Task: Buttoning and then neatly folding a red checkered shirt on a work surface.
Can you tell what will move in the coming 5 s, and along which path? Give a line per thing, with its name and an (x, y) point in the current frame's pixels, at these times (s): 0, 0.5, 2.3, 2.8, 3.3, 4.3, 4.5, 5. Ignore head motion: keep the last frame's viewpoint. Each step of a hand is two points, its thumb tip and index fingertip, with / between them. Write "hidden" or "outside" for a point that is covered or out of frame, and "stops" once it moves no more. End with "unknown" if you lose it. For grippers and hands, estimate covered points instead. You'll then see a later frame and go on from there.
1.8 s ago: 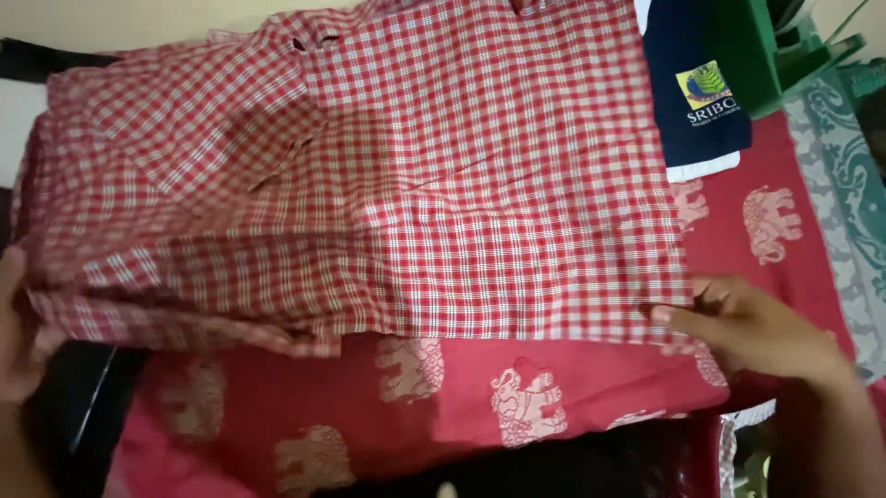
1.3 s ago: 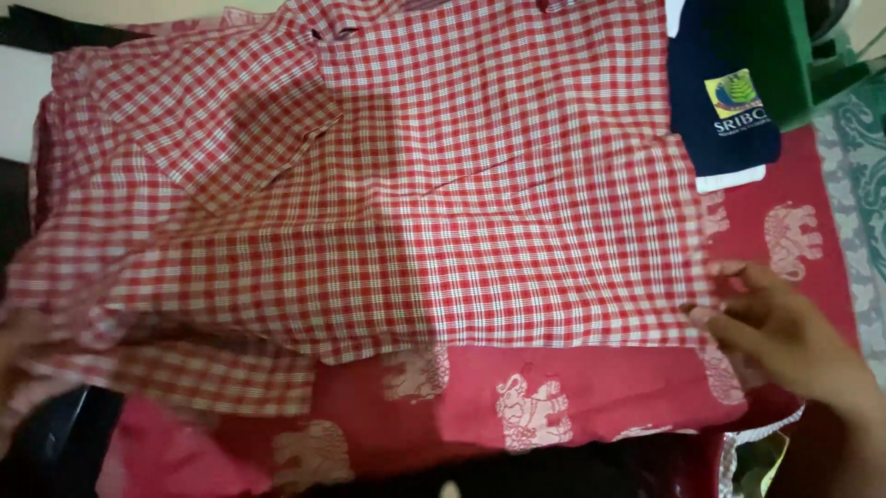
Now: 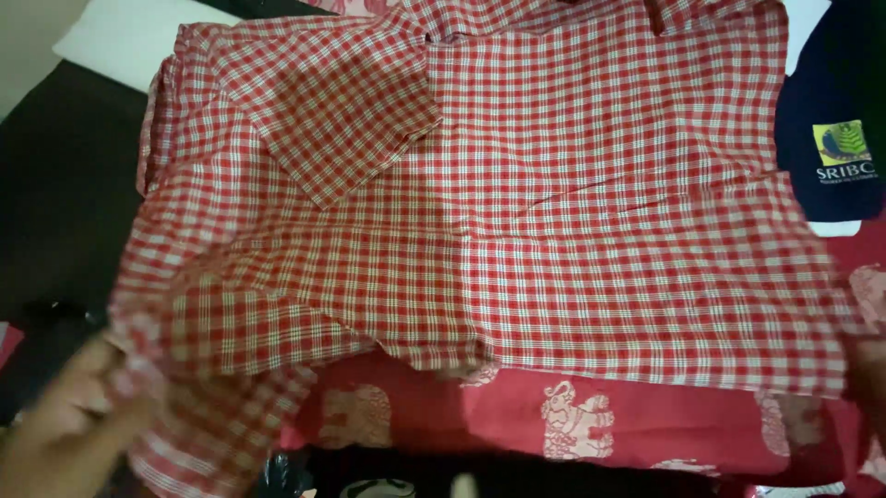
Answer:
red checkered shirt: (464, 208) (425, 184) (437, 191) (446, 174) (460, 165) (460, 165) (460, 165) (450, 182)
left hand: (172, 405)/(187, 348) (116, 75)/(107, 76) unknown

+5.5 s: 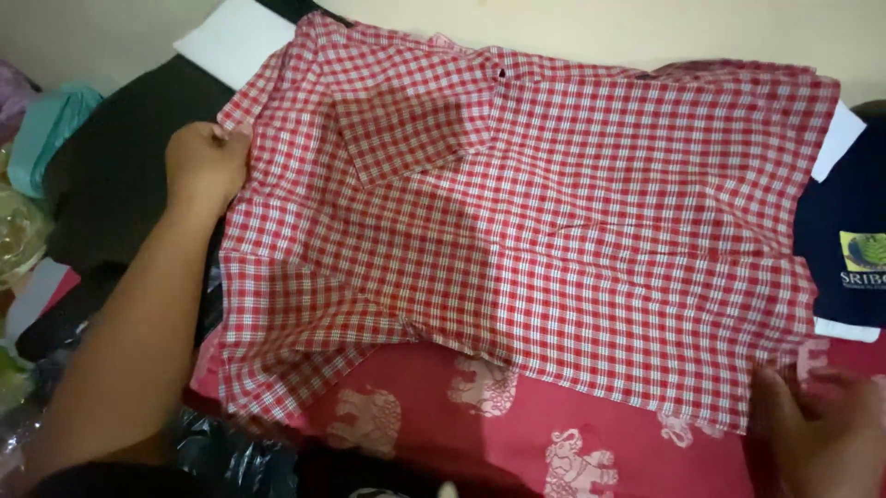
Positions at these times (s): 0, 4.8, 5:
left hand: (243, 125)/(232, 151) (244, 243)/(263, 217) (283, 264)/(297, 224)
right hand: (764, 370)/(793, 392) outside (829, 346)/(853, 303)

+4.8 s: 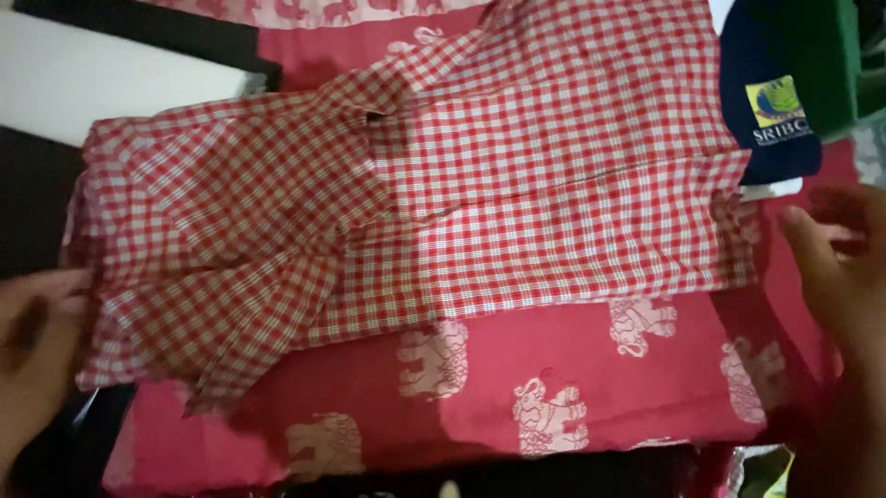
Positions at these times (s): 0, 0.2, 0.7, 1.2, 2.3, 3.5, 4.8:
red checkered shirt: (415, 201) (415, 201) (425, 213) (421, 208) (429, 191) (389, 164) (419, 166)
left hand: (103, 305)/(115, 270) (160, 312)/(163, 264) (152, 236)/(165, 265) (189, 217)/(192, 236) (159, 249)/(154, 260) (192, 236)/(186, 209) (206, 338)/(196, 340)
right hand: (782, 214)/(808, 192) (699, 217)/(707, 172) (692, 192)/(707, 180) (686, 197)/(699, 179) (706, 191)/(717, 186) (730, 126)/(751, 99) (319, 297)/(258, 230)

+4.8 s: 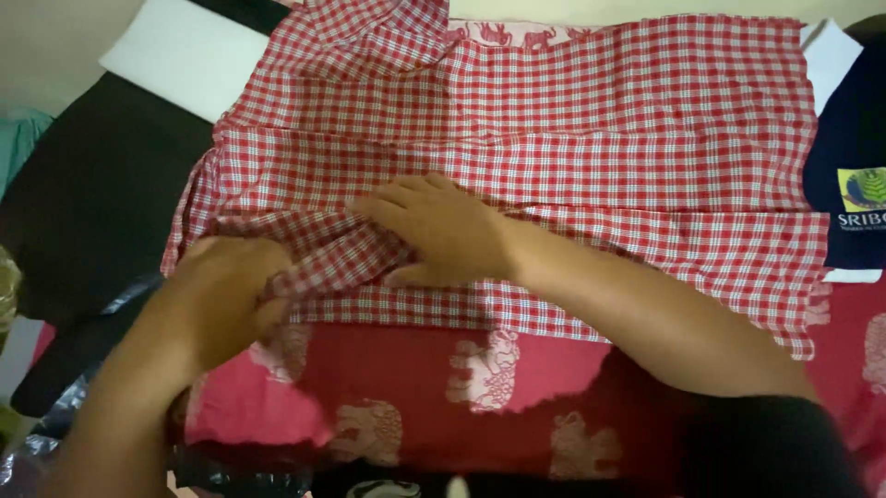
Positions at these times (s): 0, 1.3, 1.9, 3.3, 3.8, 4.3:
red checkered shirt: (498, 180) (505, 187) (491, 172) (505, 190) (485, 243) (474, 230)
left hand: (284, 300)/(276, 300) (284, 276)/(288, 260) (368, 252)/(350, 194) (194, 285)/(147, 256) (170, 353)/(94, 332) (234, 141)/(207, 168)
right hand: (390, 283)/(351, 211) (412, 219)/(422, 224) (417, 289)/(418, 269) (816, 343)/(839, 305) unknown

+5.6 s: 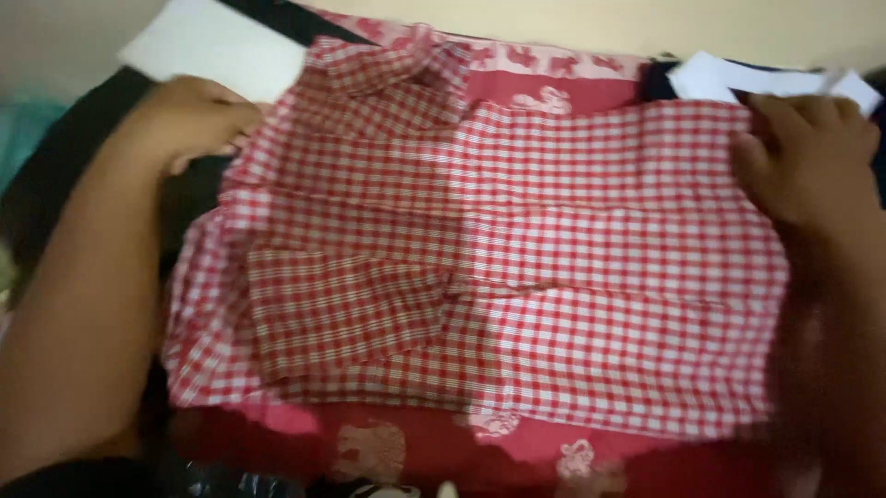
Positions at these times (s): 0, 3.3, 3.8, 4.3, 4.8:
red checkered shirt: (485, 256) (509, 300) (502, 305) (537, 272) (526, 264)
left hand: (274, 113)/(265, 127) (246, 202)/(263, 184) (265, 154)/(271, 165) (350, 134)/(342, 111) (433, 257)/(440, 188)
right hand: (743, 140)/(751, 97) (837, 293)/(822, 267) unknown

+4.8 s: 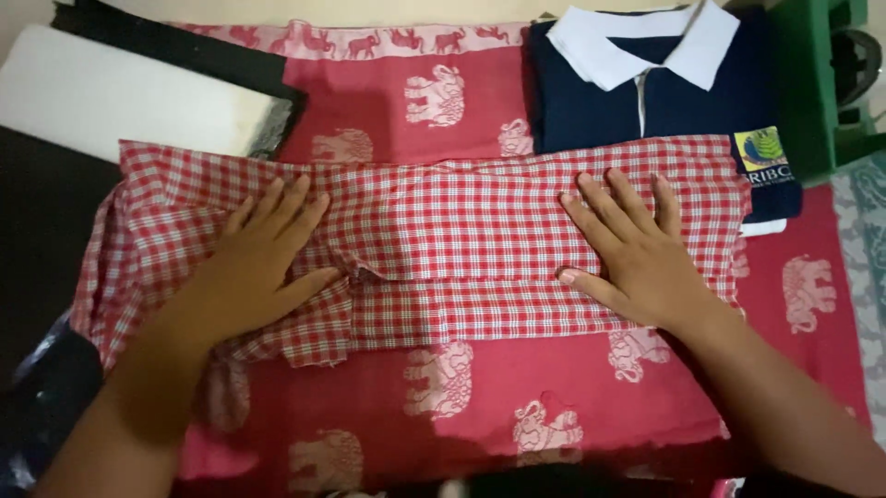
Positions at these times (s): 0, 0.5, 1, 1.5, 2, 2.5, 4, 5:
left hand: (334, 270)/(325, 195) (421, 348)/(414, 322) (522, 278)/(495, 227) (495, 261)/(464, 280) (446, 329)/(416, 300) (246, 363)/(244, 316) (170, 260)/(162, 227) (120, 223)/(90, 212)
right hand: (564, 276)/(566, 197) (550, 300)/(537, 254) (563, 229)/(539, 209) (613, 274)/(595, 231) (749, 260)/(739, 247) (443, 315)/(411, 296) (309, 263)/(312, 244) (347, 237)/(372, 260)

